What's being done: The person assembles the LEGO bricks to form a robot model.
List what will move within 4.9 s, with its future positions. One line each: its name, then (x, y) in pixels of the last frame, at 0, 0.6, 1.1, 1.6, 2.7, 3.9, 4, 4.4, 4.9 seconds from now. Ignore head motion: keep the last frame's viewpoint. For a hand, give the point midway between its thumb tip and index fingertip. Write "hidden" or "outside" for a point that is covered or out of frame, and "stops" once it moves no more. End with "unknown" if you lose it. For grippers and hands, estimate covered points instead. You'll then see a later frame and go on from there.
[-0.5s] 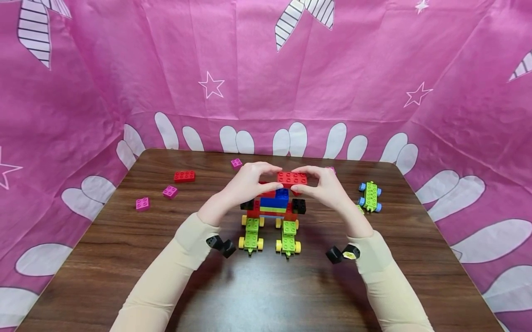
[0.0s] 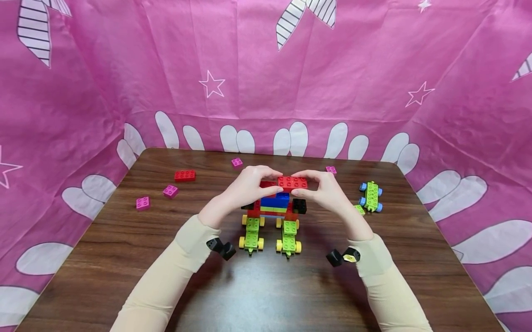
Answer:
left hand: (287, 183) (286, 187) (286, 189) (286, 190) (283, 192) (282, 192) (282, 192) (272, 187) (237, 166)
right hand: (297, 184) (296, 189) (295, 190) (290, 190) (286, 191) (287, 191) (287, 191) (292, 190) (297, 191)

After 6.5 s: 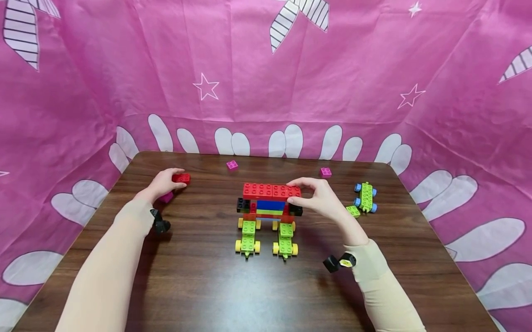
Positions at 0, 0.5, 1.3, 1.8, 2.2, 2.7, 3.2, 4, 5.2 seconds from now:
red 2x4 brick: (180, 178) (180, 178) (190, 170) (208, 163) (223, 161) (248, 166) (265, 175) (272, 180) (272, 184)
left hand: (187, 178) (184, 178) (195, 170) (213, 162) (231, 160) (256, 166) (273, 175) (274, 179) (268, 184)
right hand: (293, 194) (293, 194) (293, 194) (292, 193) (289, 187) (283, 177) (281, 175) (285, 181) (285, 187)

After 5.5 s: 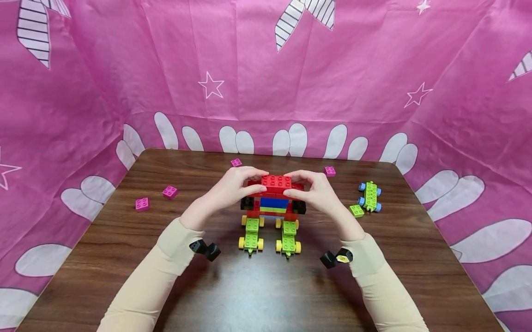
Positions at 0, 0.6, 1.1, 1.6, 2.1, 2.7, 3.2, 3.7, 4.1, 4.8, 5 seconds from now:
left hand: (272, 182) (272, 183) (273, 184) (273, 184) (273, 185) (271, 184) (246, 177) (193, 177) (159, 184) (145, 200) (144, 203)
right hand: (290, 186) (289, 185) (289, 186) (289, 187) (289, 187) (288, 187) (285, 184) (279, 184) stops

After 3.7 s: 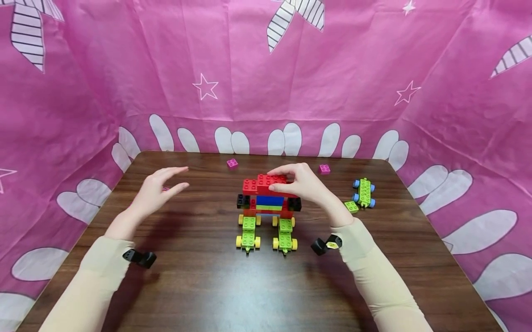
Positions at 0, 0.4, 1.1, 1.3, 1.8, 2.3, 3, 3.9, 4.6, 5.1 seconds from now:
pink 2x2 brick: (139, 205) (139, 205) (139, 205) (139, 205) (139, 205) (139, 199) (185, 180) (239, 178) stops
left hand: (189, 177) (156, 185) (142, 202) (140, 204) (141, 207) (141, 200) (188, 180) (244, 179) (248, 182) (249, 183)

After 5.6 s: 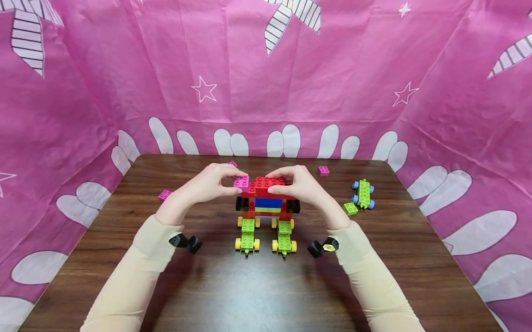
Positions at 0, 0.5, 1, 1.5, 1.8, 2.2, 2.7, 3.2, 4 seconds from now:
left hand: (248, 185) (248, 186) (240, 181) (204, 170) (184, 175) (175, 185) (171, 194) stops
right hand: (272, 184) (272, 184) (272, 185) (272, 185) (271, 185) (272, 185) (271, 185) (265, 180) (249, 182)

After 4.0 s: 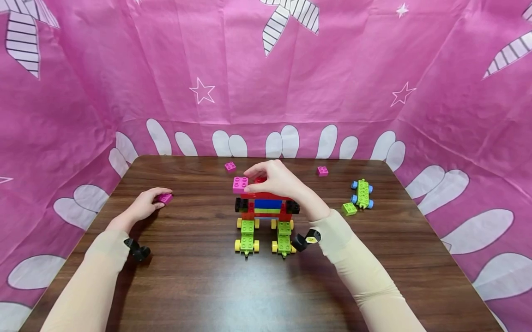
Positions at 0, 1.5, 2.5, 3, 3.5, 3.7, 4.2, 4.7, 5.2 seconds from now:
pink 2x2 brick: (165, 197) (201, 173) (228, 175) (230, 178) (231, 181) stops
left hand: (168, 199) (207, 172) (236, 178) (238, 181) stops

